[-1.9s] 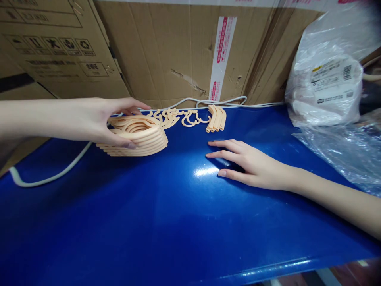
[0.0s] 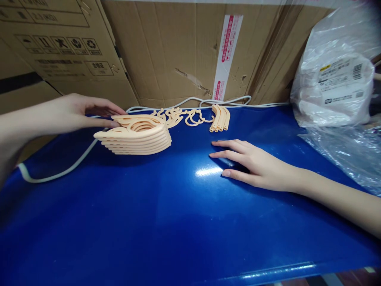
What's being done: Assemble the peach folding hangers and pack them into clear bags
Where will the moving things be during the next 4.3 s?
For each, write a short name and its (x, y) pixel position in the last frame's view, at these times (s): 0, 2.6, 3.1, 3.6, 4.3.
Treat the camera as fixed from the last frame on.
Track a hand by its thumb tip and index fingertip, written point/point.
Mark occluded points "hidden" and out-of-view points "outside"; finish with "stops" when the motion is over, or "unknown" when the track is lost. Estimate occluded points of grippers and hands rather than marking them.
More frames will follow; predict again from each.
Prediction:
right hand: (222, 175)/(209, 158) (222, 175)/(209, 158) (222, 175)/(209, 158) (221, 175)/(209, 159) (210, 113)/(225, 102)

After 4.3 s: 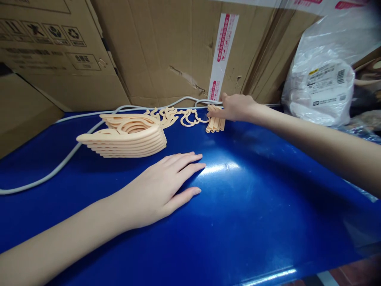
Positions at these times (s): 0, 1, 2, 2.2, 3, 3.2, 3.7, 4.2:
peach curved hanger arm: (214, 116) (221, 183) (218, 188) stops
peach curved hanger arm: (218, 115) (219, 177) (215, 181) stops
peach hanger hook: (185, 120) (185, 120) (185, 120) (185, 120) (180, 128) (189, 142) (224, 163) (227, 165)
left hand: (200, 190)/(206, 169) (202, 181)/(195, 167) (183, 163)/(188, 160) (193, 174)/(193, 175) (197, 187)/(200, 188) (197, 186)/(198, 186) (199, 188)/(202, 185) (199, 189)/(202, 186)
right hand: (207, 113)/(221, 103) (222, 185)/(203, 169) (218, 192)/(209, 185) (210, 189)/(207, 173) (188, 130)/(186, 133) (198, 145)/(198, 149) (232, 168)/(237, 173) (235, 169)/(239, 174)

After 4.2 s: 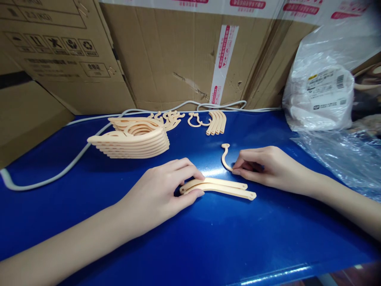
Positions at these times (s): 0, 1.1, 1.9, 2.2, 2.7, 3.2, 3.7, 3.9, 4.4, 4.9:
pair of small peach curved hanger pieces: hidden (174, 124) (177, 123) (176, 124) (174, 123) (174, 124) (202, 126) (202, 144) (188, 155) (193, 157)
left hand: (201, 189)/(203, 186) (198, 190)/(201, 184) (199, 190)/(202, 184) (199, 191)/(202, 185) (198, 190)/(201, 184) (199, 191)/(202, 185) (199, 192)/(202, 186) (200, 193)/(203, 188) (205, 194)/(204, 182) (186, 168)/(185, 165)
right hand: (235, 170)/(239, 175) (183, 115)/(180, 115) (180, 118)/(179, 114) (180, 118)/(177, 115) (178, 117)/(174, 115) (174, 115)/(176, 116) (205, 114)/(202, 115) (204, 132)/(203, 132) (190, 145)/(190, 146) (201, 144)/(202, 147)

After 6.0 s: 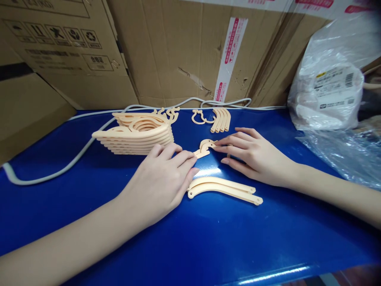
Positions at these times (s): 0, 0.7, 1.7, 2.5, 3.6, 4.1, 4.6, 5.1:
peach curved hanger arm: (225, 191) (225, 191) (225, 191) (228, 191) (243, 199) (186, 177) (194, 174) (193, 171)
peach hanger hook: (233, 165) (233, 165) (233, 165) (229, 163) (236, 142) (237, 146) (240, 145) (243, 140)
left hand: (197, 168)/(197, 159) (199, 166)/(199, 153) (207, 185)/(208, 176) (206, 186)/(205, 190) (217, 175)/(211, 177) (209, 155)/(194, 178) (206, 174)/(203, 176) (202, 173)/(198, 179)
right hand: (223, 159)/(213, 152) (223, 162)/(213, 149) (238, 149)/(224, 147) (236, 148)/(230, 149) (229, 161)/(234, 168) (231, 168)/(229, 170) (232, 161)/(232, 161) (234, 154)/(231, 152)

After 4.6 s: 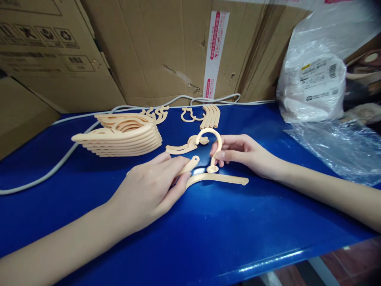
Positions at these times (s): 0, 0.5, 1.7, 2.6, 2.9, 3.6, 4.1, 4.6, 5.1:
peach curved hanger arm: (179, 172) (178, 170) (190, 175) (177, 170) (173, 170) (171, 172) (172, 174) (165, 176) (161, 195)
peach curved hanger arm: (215, 177) (215, 177) (215, 177) (215, 177) (215, 177) (215, 177) (215, 177) (215, 177) (216, 167)
peach hanger hook: (218, 141) (222, 136) (219, 143) (218, 144) (219, 143) (224, 144) (223, 145) (222, 146) (189, 142)
left hand: (187, 172)/(187, 175) (185, 171)/(183, 178) (193, 177)/(198, 176) (192, 177)/(198, 168) (191, 177)/(197, 167) (190, 176)/(194, 169) (194, 178)/(193, 173) (187, 177)/(197, 166) (190, 165)/(189, 169)
right hand: (212, 157)/(214, 158) (215, 150)/(213, 149) (214, 154)/(213, 141) (213, 159)/(213, 144) (214, 160)/(215, 144) (215, 156)/(203, 127) (217, 153)/(201, 128) (215, 160)/(201, 127) (210, 172)/(207, 172)

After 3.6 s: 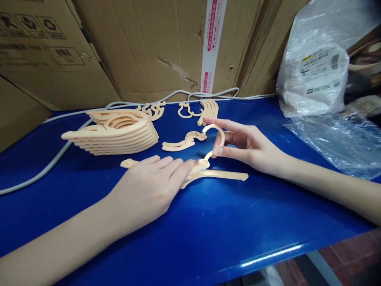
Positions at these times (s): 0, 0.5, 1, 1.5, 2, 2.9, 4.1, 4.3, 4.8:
peach curved hanger arm: (167, 169) (168, 171) (160, 173) (156, 193) (151, 204) (153, 205) (153, 205) (153, 207) (153, 209)
peach curved hanger arm: (215, 174) (215, 174) (215, 174) (213, 163) (221, 167) (216, 169) (215, 177) (215, 175) (216, 180)
peach hanger hook: (221, 139) (221, 140) (219, 141) (185, 137) (185, 139) (192, 147) (189, 144) (192, 147) (195, 151)
left hand: (186, 173)/(190, 165) (190, 176)/(190, 170) (183, 174)/(194, 162) (186, 161)/(185, 166) (185, 165)/(186, 176) (198, 170)/(198, 179) (198, 174)/(199, 176) (196, 176)/(201, 175) (199, 182)/(203, 182)
right hand: (212, 152)/(199, 122) (215, 149)/(197, 123) (212, 156)/(197, 122) (207, 168)/(204, 169) (208, 177)/(212, 174) (207, 175)/(202, 163) (206, 186)/(209, 173) (206, 182)/(208, 170) (207, 184)/(203, 173)

